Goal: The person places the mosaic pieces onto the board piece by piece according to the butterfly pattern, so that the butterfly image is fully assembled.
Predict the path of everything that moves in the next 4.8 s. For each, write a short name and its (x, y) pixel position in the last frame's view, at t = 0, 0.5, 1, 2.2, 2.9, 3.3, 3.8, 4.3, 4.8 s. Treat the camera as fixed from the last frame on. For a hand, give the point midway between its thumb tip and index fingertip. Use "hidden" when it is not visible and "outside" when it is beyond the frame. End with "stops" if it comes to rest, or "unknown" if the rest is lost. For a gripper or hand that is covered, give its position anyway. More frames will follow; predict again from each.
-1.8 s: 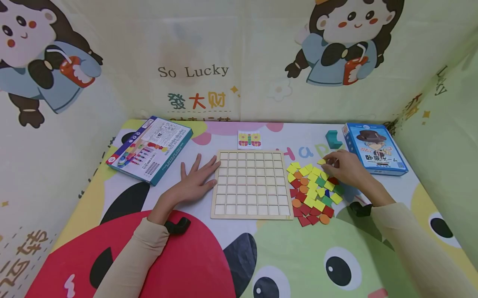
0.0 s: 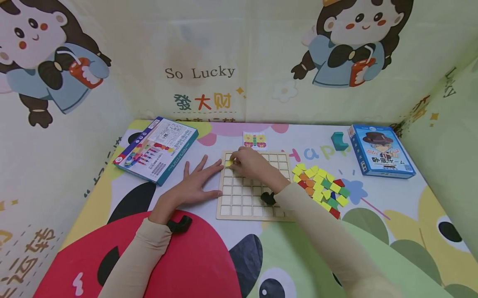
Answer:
yellow square mosaic tile: (297, 171) (297, 171) (297, 171) (297, 171) (293, 166) (260, 163) (237, 163) stops
right hand: (229, 164) (230, 165) (243, 163) (299, 173) (296, 170) (261, 166) (239, 166) (239, 166) (279, 164)

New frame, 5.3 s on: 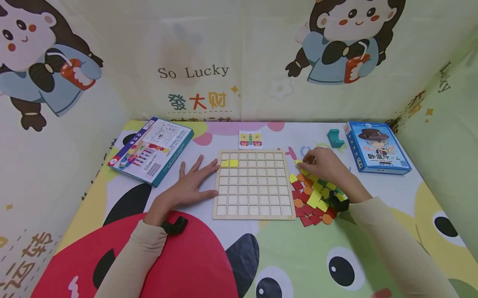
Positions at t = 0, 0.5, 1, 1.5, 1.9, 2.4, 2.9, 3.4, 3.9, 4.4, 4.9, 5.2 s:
yellow curved mosaic tile: (298, 162) (295, 161) (294, 161) (293, 160) (291, 160) (291, 158) (268, 158) (244, 162) stops
right hand: (302, 166) (296, 164) (295, 164) (295, 163) (291, 163) (292, 160) (267, 160) (243, 165) (241, 166) (252, 162) (291, 170) (300, 181)

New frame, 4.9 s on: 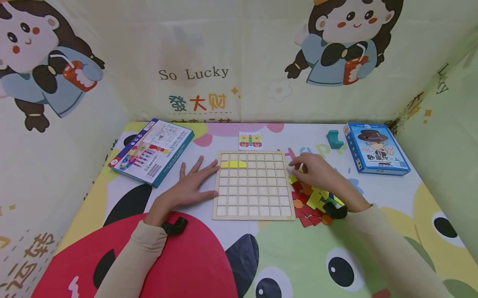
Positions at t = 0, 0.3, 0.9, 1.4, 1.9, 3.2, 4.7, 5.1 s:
orange round mosaic tile: (300, 177) (299, 177) (299, 177) (279, 168) (254, 164) stops
right hand: (291, 171) (300, 181) (299, 180) (278, 170) (253, 166) (273, 158) (297, 178) (298, 178)

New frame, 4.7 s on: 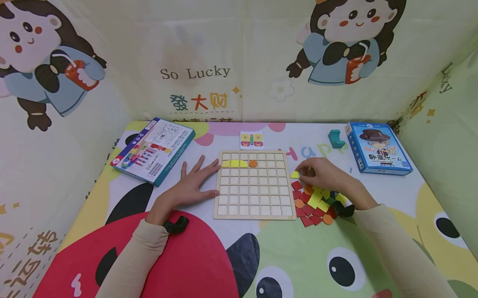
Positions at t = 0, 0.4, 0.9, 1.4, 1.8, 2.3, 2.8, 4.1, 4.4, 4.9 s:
yellow curved mosaic tile: (295, 175) (295, 174) (295, 174) (276, 165) (262, 164) stops
right hand: (299, 177) (299, 177) (299, 177) (281, 168) (266, 167) (266, 166) (265, 166) (308, 169) (307, 169) (305, 166)

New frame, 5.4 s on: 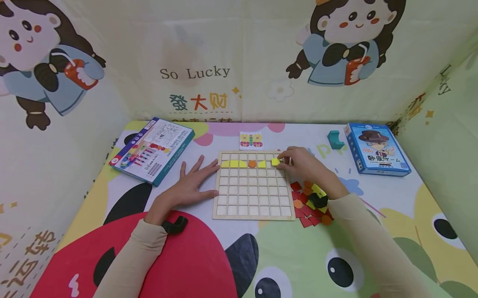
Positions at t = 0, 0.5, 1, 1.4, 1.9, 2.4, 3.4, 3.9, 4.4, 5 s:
yellow mosaic tile: hidden hidden hidden (312, 167) (311, 165) (307, 165) (290, 163) (279, 164) stops
right hand: (278, 165) (272, 168) (275, 165) (304, 158) (313, 167) (308, 168) (290, 167) (278, 167) (278, 167) (287, 167)

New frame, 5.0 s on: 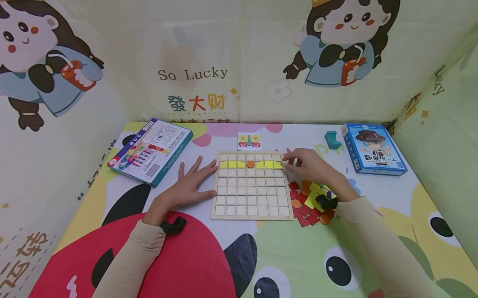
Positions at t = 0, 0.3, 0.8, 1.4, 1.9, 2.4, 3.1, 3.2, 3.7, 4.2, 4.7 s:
yellow square mosaic tile: hidden hidden (311, 177) (310, 177) (307, 175) (307, 174) (281, 170) (272, 171) (234, 172) (224, 172) (222, 172)
right hand: (285, 167) (304, 171) (315, 181) (317, 183) (311, 179) (310, 179) (284, 175) (274, 176) (236, 175) (226, 175) (223, 174)

